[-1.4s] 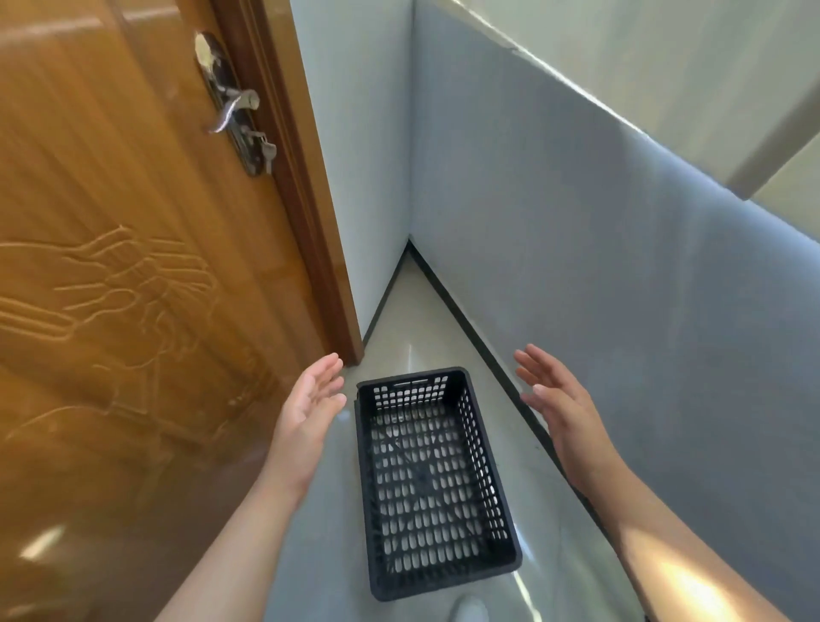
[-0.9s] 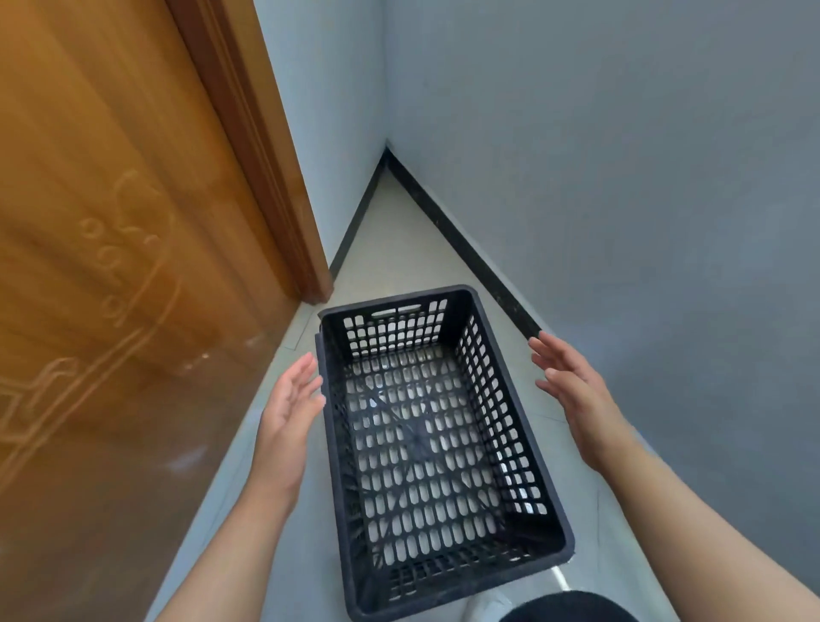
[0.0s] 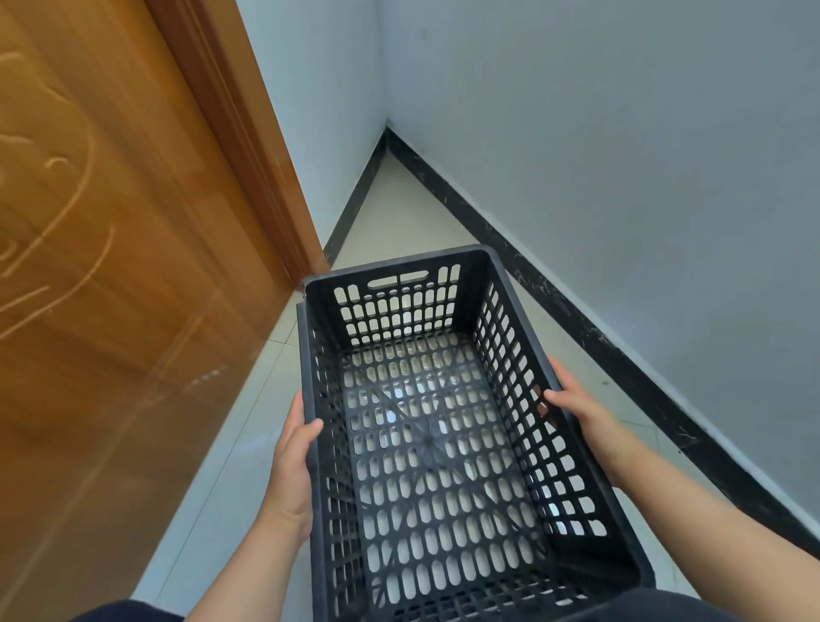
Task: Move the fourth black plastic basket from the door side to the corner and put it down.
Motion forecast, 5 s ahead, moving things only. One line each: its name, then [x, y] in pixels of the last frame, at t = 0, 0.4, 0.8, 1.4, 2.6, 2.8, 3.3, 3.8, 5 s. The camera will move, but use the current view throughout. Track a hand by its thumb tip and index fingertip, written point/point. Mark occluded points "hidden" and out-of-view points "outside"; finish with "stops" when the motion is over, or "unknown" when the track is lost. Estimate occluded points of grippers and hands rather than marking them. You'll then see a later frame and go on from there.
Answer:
black plastic basket: [442, 442] [444, 394] hidden hidden hidden hidden hidden hidden hidden
left hand: [317, 417]/[311, 383] [292, 331]/[320, 304] outside unknown
right hand: [545, 395]/[533, 354] [576, 336]/[551, 288] outside unknown

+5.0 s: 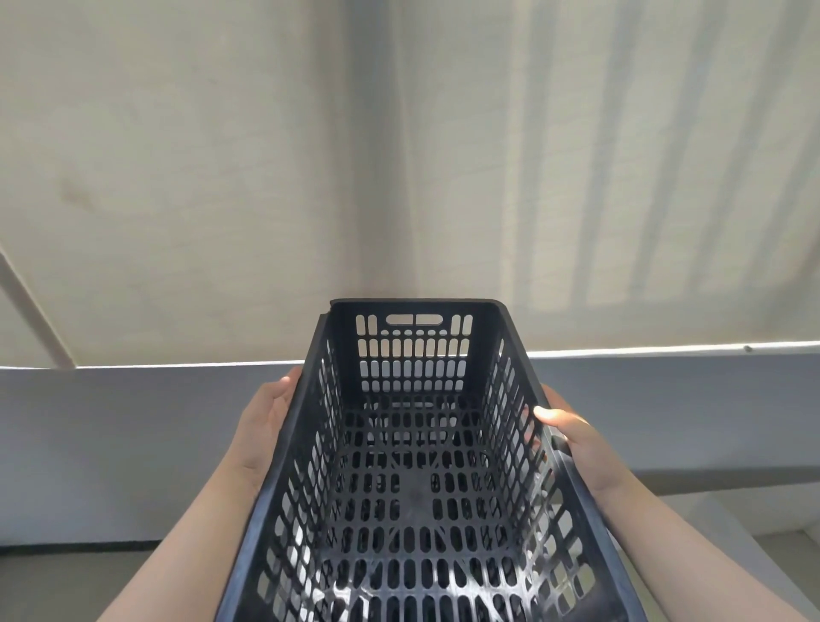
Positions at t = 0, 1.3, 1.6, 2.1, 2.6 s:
left hand: [295, 383]/[331, 378] [306, 382]/[335, 383] [331, 388]/[315, 354] [346, 410]/[316, 356] [344, 411]/[315, 354]
right hand: [532, 408]/[504, 393] [536, 409]/[512, 389] [513, 404]/[514, 386] [505, 422]/[519, 360] [506, 417]/[521, 356]

